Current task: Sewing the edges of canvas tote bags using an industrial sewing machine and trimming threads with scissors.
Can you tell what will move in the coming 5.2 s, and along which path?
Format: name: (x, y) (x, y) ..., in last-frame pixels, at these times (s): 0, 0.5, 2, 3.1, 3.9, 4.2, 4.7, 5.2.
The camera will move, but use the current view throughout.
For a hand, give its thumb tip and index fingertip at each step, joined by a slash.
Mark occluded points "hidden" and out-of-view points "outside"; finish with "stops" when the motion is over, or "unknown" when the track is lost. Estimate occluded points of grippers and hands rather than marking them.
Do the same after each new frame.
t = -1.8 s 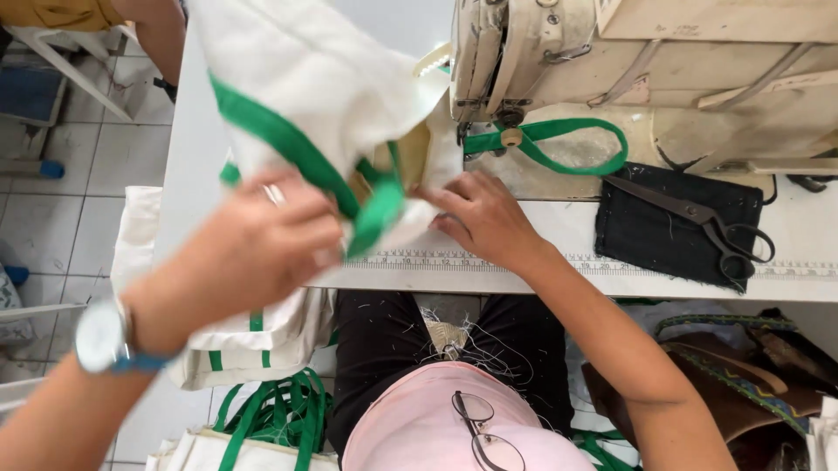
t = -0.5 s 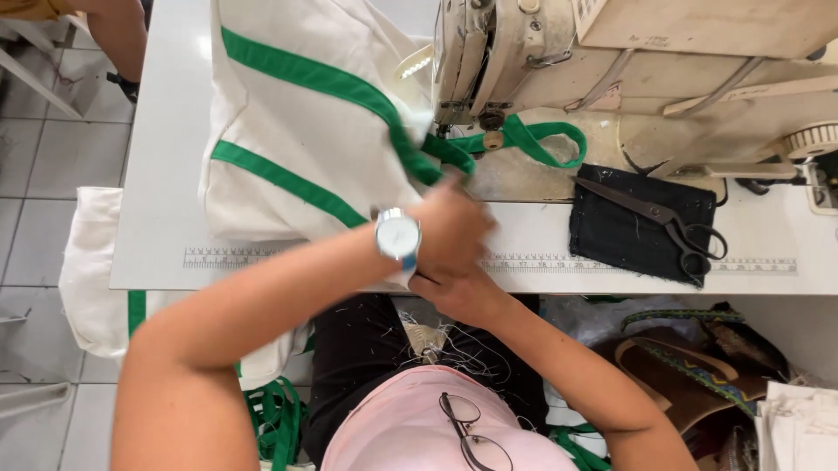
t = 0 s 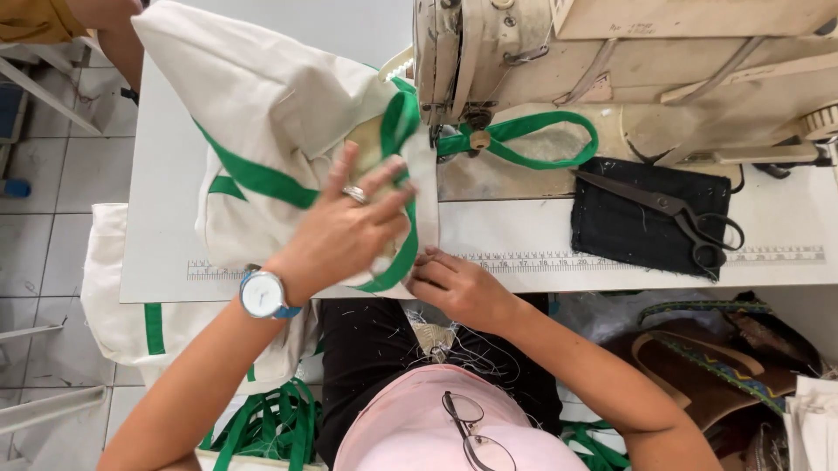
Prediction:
white canvas tote bag with green handles: (295, 150) (299, 142) (291, 96) (289, 155) (304, 246) stops
left hand: (384, 220)/(390, 215) (400, 185)/(348, 122) (409, 185)/(416, 181) (344, 259)/(333, 269) (449, 250)/(448, 206) (447, 252)/(446, 205) (448, 252)/(442, 209) (450, 256)/(436, 221)
right hand: (411, 281)/(409, 283) (416, 285)/(416, 283) (422, 217)/(417, 215) (424, 195)/(419, 189) (457, 232)/(431, 217) (462, 233)/(431, 215) (465, 227)/(452, 222) (446, 230)/(441, 221)

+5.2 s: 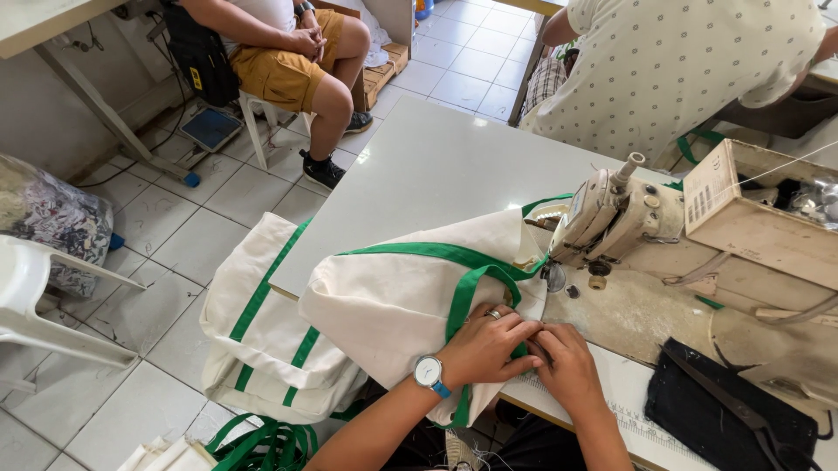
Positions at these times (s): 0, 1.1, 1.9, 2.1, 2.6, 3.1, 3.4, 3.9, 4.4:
white canvas tote bag with green handles: (419, 304) (419, 301) (420, 301) (419, 303) (419, 303) (419, 303) (423, 290) (420, 290) (429, 245)
left hand: (541, 361)/(537, 329) (542, 362)/(537, 329) (501, 346)/(510, 331) (538, 363)/(544, 353) outside/(619, 455) (577, 456)/(585, 437) (539, 357)/(532, 338) (511, 306)/(508, 295) (512, 281)/(523, 275)
right hand: (532, 344)/(530, 335) (536, 349)/(535, 344) (540, 342)/(539, 341) (559, 367)/(553, 367) (553, 423)/(547, 389) (534, 392)/(530, 355) (513, 373)/(511, 359) (526, 363)/(528, 360) (506, 359)/(503, 340)

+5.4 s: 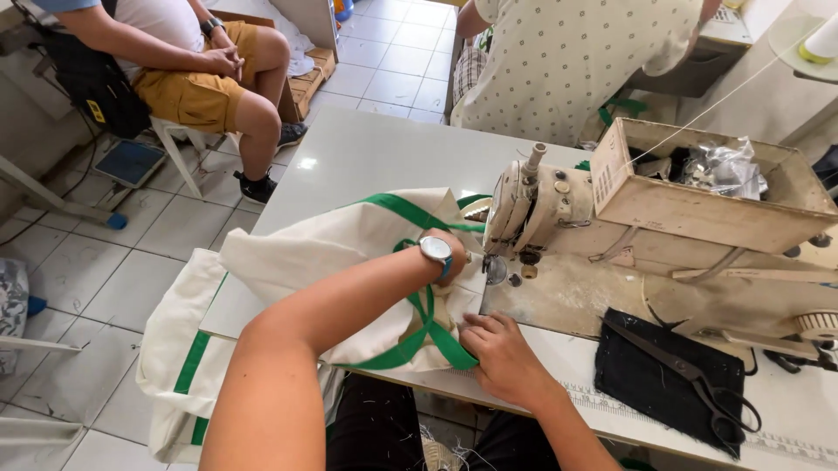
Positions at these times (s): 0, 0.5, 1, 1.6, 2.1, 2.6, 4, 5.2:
white canvas tote bag with green handles: (354, 268) (357, 268) (363, 288) (366, 284) (359, 271) (357, 284) (376, 239) (380, 244)
left hand: (443, 272)/(448, 259) (457, 248)/(451, 255) (469, 277)/(483, 286) (478, 269)/(475, 268) (471, 308)/(481, 291) (469, 319)/(467, 303) (483, 293)/(468, 300) (491, 309)/(490, 280)
right hand: (482, 359)/(460, 339) (480, 365)/(456, 341) (492, 373)/(460, 359) (480, 378)/(453, 348) (481, 383)/(458, 353) (476, 372)/(462, 356) (496, 327)/(478, 300) (525, 298)/(514, 278)

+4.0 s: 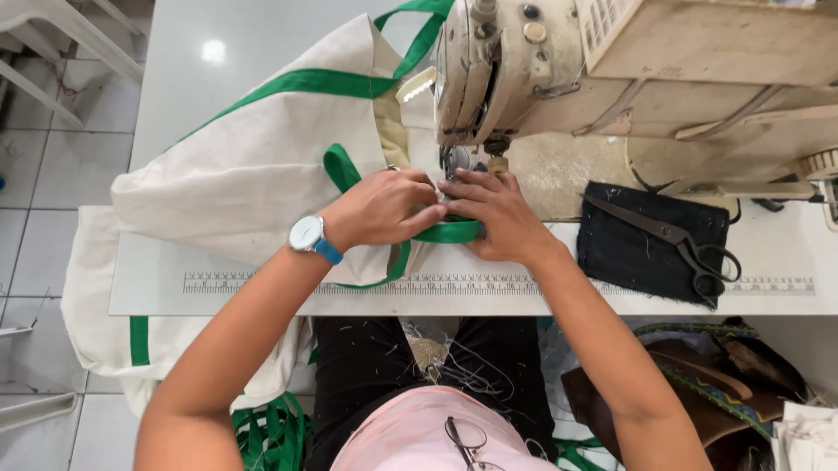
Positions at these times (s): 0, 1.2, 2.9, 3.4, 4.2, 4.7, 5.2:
white canvas tote bag with green handles: (288, 164) (296, 169) (296, 174) (288, 182) (247, 235) (242, 231) (243, 223)
large black scissors: (670, 235) (670, 235) (670, 235) (670, 235) (659, 242) (653, 251) (583, 260)
left hand: (441, 205)/(425, 214) (454, 219)/(448, 183) (461, 217)/(449, 178) (451, 226)/(442, 186) (402, 226)/(396, 207) (404, 218)/(403, 209) (403, 201)/(405, 202)
right hand: (463, 235)/(438, 210) (491, 196)/(476, 175) unknown

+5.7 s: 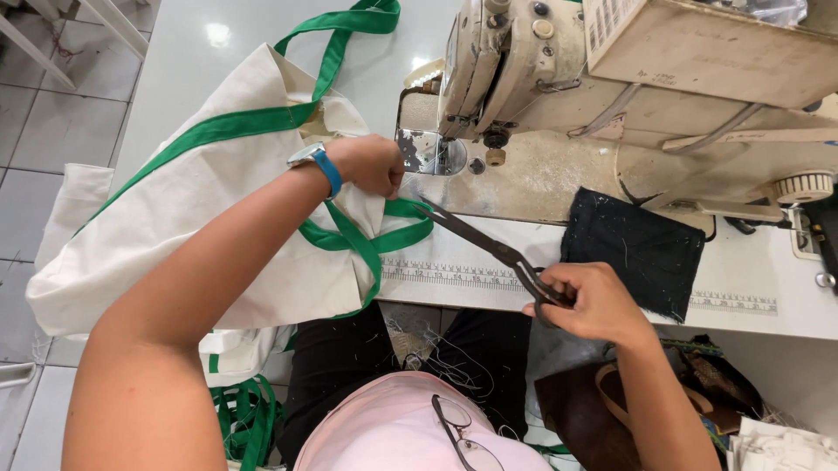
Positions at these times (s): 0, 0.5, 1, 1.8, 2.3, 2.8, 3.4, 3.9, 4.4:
white canvas tote bag with green handles: (223, 196) (219, 195) (218, 196) (226, 192) (199, 210) (180, 396) (211, 273) (240, 324) outside
large black scissors: (500, 253) (469, 235) (508, 246) (641, 226) (648, 228) stops
left hand: (395, 196)/(393, 190) (389, 183)/(395, 185) (414, 173)/(416, 173) (396, 199)/(366, 188) (292, 300)/(321, 251) outside (19, 402)/outside (95, 430)/(92, 406) outside
right hand: (536, 308)/(537, 297) (507, 281)/(510, 277) (552, 289)/(555, 293) (654, 274)/(665, 263) (444, 276)/(430, 235) (225, 364)/(164, 320) (213, 289)/(191, 261) (260, 271)/(210, 244) outside

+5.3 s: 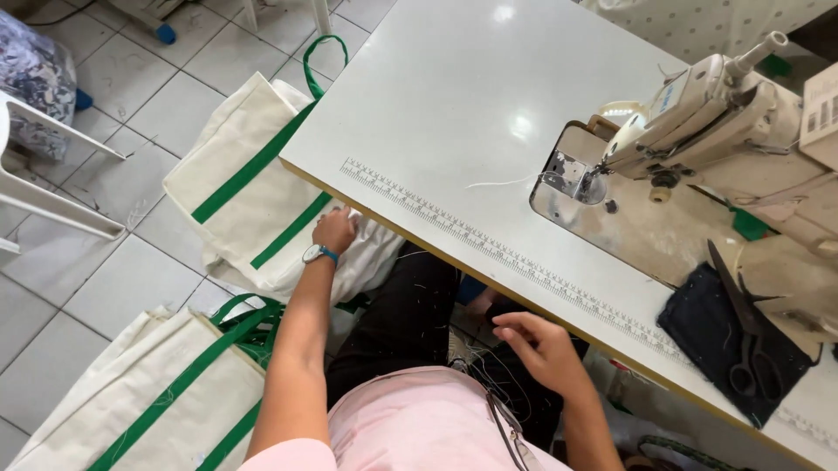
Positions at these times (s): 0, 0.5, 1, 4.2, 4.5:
white canvas tote bag with green handles: (151, 406) (151, 406) (151, 406) outside (147, 468)
left hand: (357, 217)/(349, 217) (416, 259)/(408, 242) (343, 313)/(337, 296) (267, 389)/(251, 378) (129, 450)/(140, 433)

